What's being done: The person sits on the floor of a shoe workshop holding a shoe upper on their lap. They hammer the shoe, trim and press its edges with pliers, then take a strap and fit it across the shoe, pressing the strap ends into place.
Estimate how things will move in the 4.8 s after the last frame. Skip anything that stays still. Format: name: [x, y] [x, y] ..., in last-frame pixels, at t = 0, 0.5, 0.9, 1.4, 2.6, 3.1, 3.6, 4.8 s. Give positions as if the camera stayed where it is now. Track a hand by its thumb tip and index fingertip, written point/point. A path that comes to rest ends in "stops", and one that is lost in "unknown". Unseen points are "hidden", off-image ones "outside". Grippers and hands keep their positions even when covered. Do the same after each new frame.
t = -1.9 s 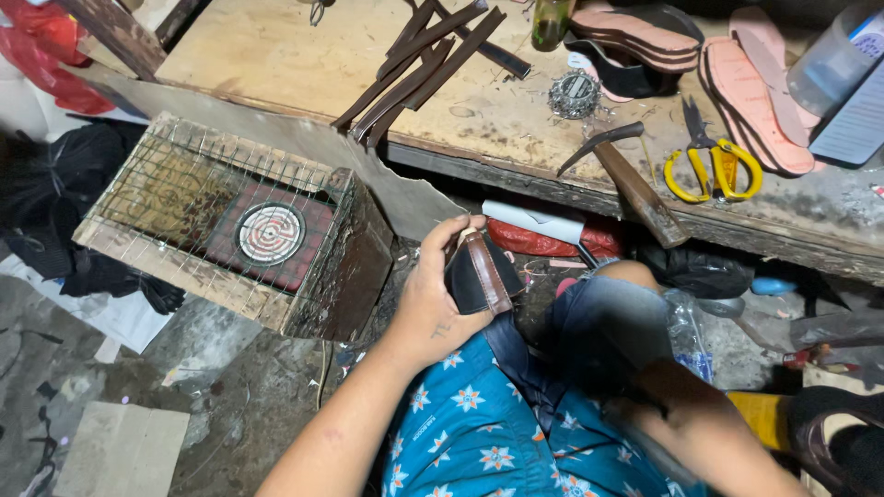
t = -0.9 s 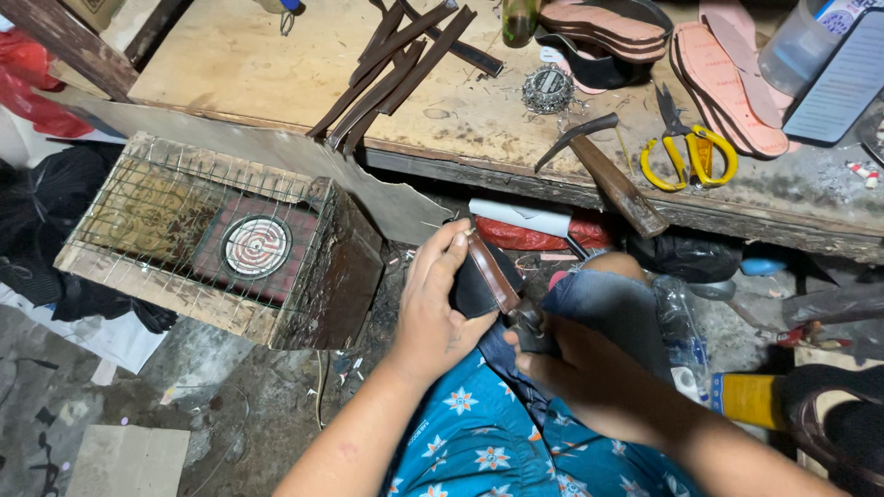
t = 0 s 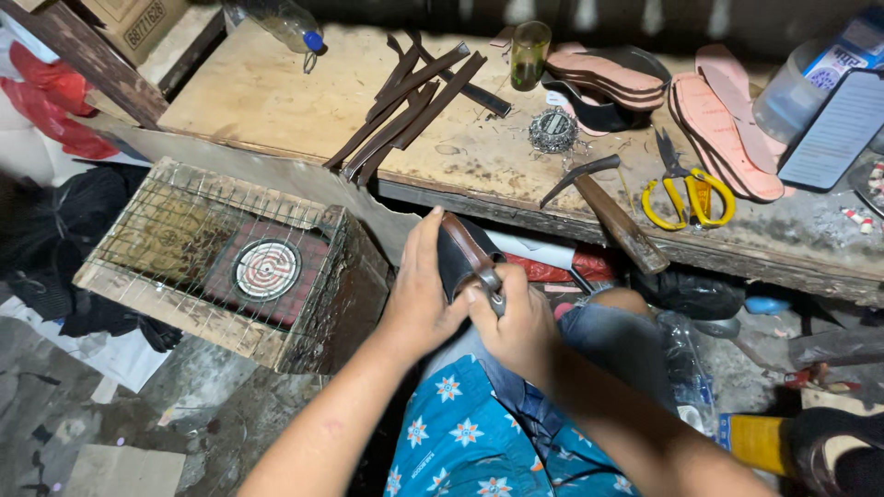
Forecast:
black shoe on a last with brown trim and pink insole: [463, 255] [458, 300] [475, 334] [472, 317] [487, 265] [480, 280] [477, 290] [486, 313]
metal lasting pliers: [490, 289] [500, 368] [526, 368] [516, 356] [518, 299] [499, 329] [511, 325] [511, 359]
left hand: [472, 289]/[432, 208] [465, 335]/[448, 252] [470, 357]/[494, 293] [471, 344]/[483, 269] [492, 300]/[460, 217] [476, 313]/[469, 233] [482, 316]/[472, 242] [480, 326]/[467, 254]
right hand: [477, 300]/[495, 278] [510, 362]/[480, 349] [557, 406]/[567, 390] [510, 383]/[523, 367] [515, 314]/[528, 296] [492, 356]/[490, 341] [505, 359]/[496, 347] [513, 374]/[523, 349]

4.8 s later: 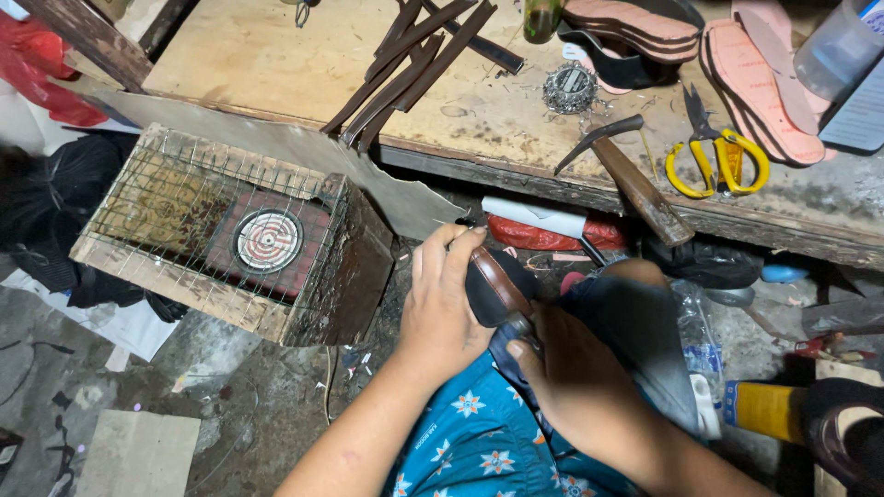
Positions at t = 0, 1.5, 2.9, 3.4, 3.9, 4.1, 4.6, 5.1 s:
black shoe on a last with brown trim and pink insole: [496, 287] [486, 340] [481, 342] [473, 342] [472, 361] [470, 364] [468, 354] [482, 356]
metal lasting pliers: [522, 334] [629, 424] hidden hidden hidden hidden hidden hidden
left hand: [490, 300]/[477, 226] [475, 274]/[481, 243] [447, 286]/[464, 264] [452, 299]/[467, 275] [474, 348]/[457, 251] [474, 345]/[468, 274] [448, 324]/[464, 271] [473, 363]/[482, 305]
right hand: [523, 348]/[534, 322] [528, 309]/[531, 288] [510, 274]/[485, 270] [481, 330]/[489, 276] [454, 326]/[444, 277] [449, 320]/[438, 287] [470, 312]/[452, 279] [519, 306]/[511, 309]

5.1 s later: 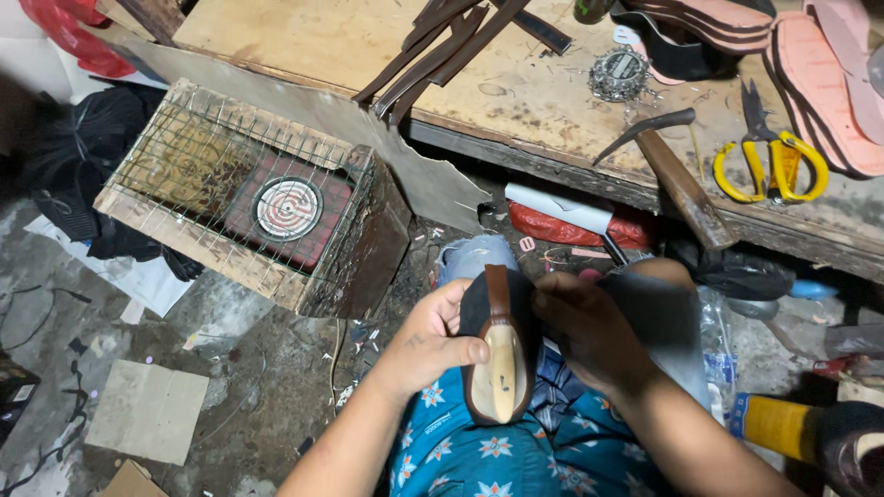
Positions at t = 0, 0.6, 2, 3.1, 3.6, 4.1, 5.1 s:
black shoe on a last with brown trim and pink insole: [497, 345] [497, 316] [572, 282] [578, 285] [582, 280] [582, 283] [551, 272]
metal lasting pliers: hidden hidden [629, 332] [612, 312] [605, 298] [603, 322] [542, 313]
left hand: [490, 351]/[502, 293] [456, 281]/[472, 267] [566, 308]/[588, 279] [586, 277]/[579, 255] [579, 290]/[574, 251] [571, 311]/[602, 251] [497, 298]/[508, 259]
right hand: [538, 298]/[530, 300] [532, 288]/[524, 292] [620, 361]/[632, 343] [611, 336]/[618, 334] [593, 325]/[610, 306] [593, 353]/[606, 324] [535, 342]/[532, 297]

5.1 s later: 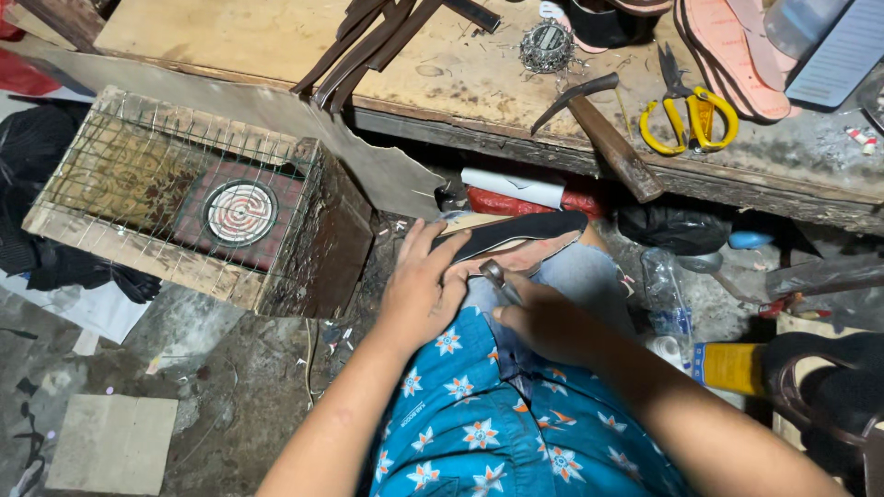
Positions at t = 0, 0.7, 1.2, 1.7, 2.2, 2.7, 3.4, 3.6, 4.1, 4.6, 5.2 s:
black shoe on a last with brown trim and pink insole: [507, 244] [514, 239] [511, 240] [524, 236] [525, 241] [531, 235] stops
metal lasting pliers: [500, 282] [494, 273] [490, 279] [522, 267] [522, 276] [529, 267] [537, 263] [542, 272] [551, 258] [551, 261] [548, 267]
left hand: [458, 276]/[464, 236] [458, 261]/[473, 232] [463, 280]/[476, 231] [482, 262]/[485, 222] [487, 267]/[490, 226] [501, 258]/[496, 217] [511, 257]/[497, 216] [514, 260]/[501, 219] [517, 255]/[508, 211] stops
right hand: [500, 314]/[493, 273] [499, 292]/[512, 277] [494, 317]/[501, 295] [540, 290]/[542, 276] [535, 299]/[543, 296] [545, 298]/[547, 288] [560, 294]/[563, 286] [558, 304]/[563, 297] [566, 287]/[568, 280] [570, 282]/[578, 244] [568, 288]/[570, 285]

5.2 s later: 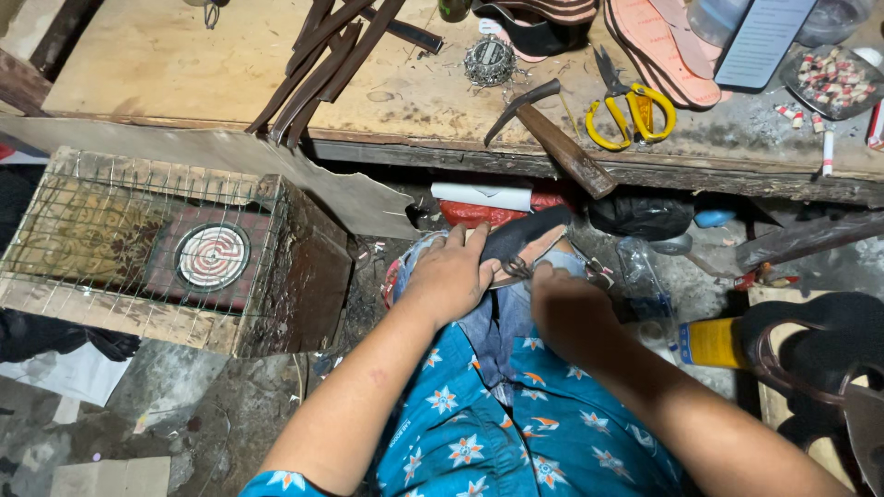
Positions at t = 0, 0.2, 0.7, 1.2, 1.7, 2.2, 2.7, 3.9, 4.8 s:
metal lasting pliers: [524, 271] [526, 267] [530, 261] [526, 267] [537, 303] [545, 270] [538, 266] [538, 267] [545, 278]
left hand: [495, 265]/[482, 221] [494, 266]/[478, 225] [503, 257]/[487, 219] [504, 253]/[491, 220] [504, 260]/[494, 220] [503, 261]/[493, 224] [505, 263]/[491, 221] [515, 262]/[496, 229] [517, 264]/[504, 226]
right hand: [546, 288]/[547, 285] [548, 291]/[547, 268] [550, 287]/[549, 260] [545, 293]/[553, 283] [542, 299]/[532, 296] [551, 282]/[550, 272] [548, 288]/[557, 273] [547, 288]/[555, 267] [546, 299]/[555, 309]

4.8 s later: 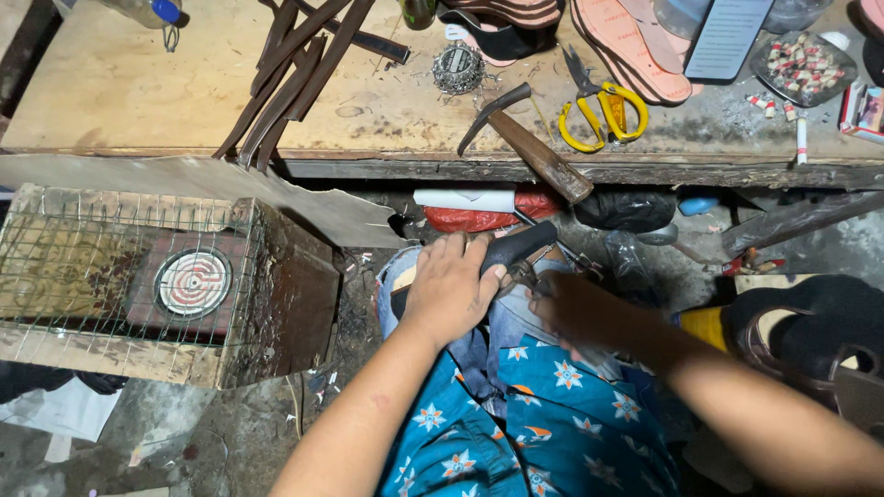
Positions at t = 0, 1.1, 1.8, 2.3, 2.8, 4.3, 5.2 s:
black shoe on a last with brown trim and pink insole: [499, 255] [496, 257] [480, 275] [478, 280] [476, 277] [460, 239] [474, 263]
metal lasting pliers: [532, 282] [553, 367] [578, 374] [578, 374] [578, 374] [578, 374] hidden
cobbler's hammer with wooden handle: [532, 146] [532, 146] [556, 194] [576, 267] [538, 279] [567, 141] [567, 141]
left hand: [502, 271]/[487, 233] [513, 271]/[482, 241] [485, 299]/[499, 261] [491, 298]/[501, 258] [423, 310]/[440, 270] [437, 234]/[421, 208] [447, 266]/[436, 255]
right hand: [535, 302]/[545, 311] [550, 381]/[548, 333] [552, 232]/[555, 221] [562, 297]/[573, 275] [533, 305]/[543, 289] [512, 204]/[518, 176] [522, 327]/[517, 279]

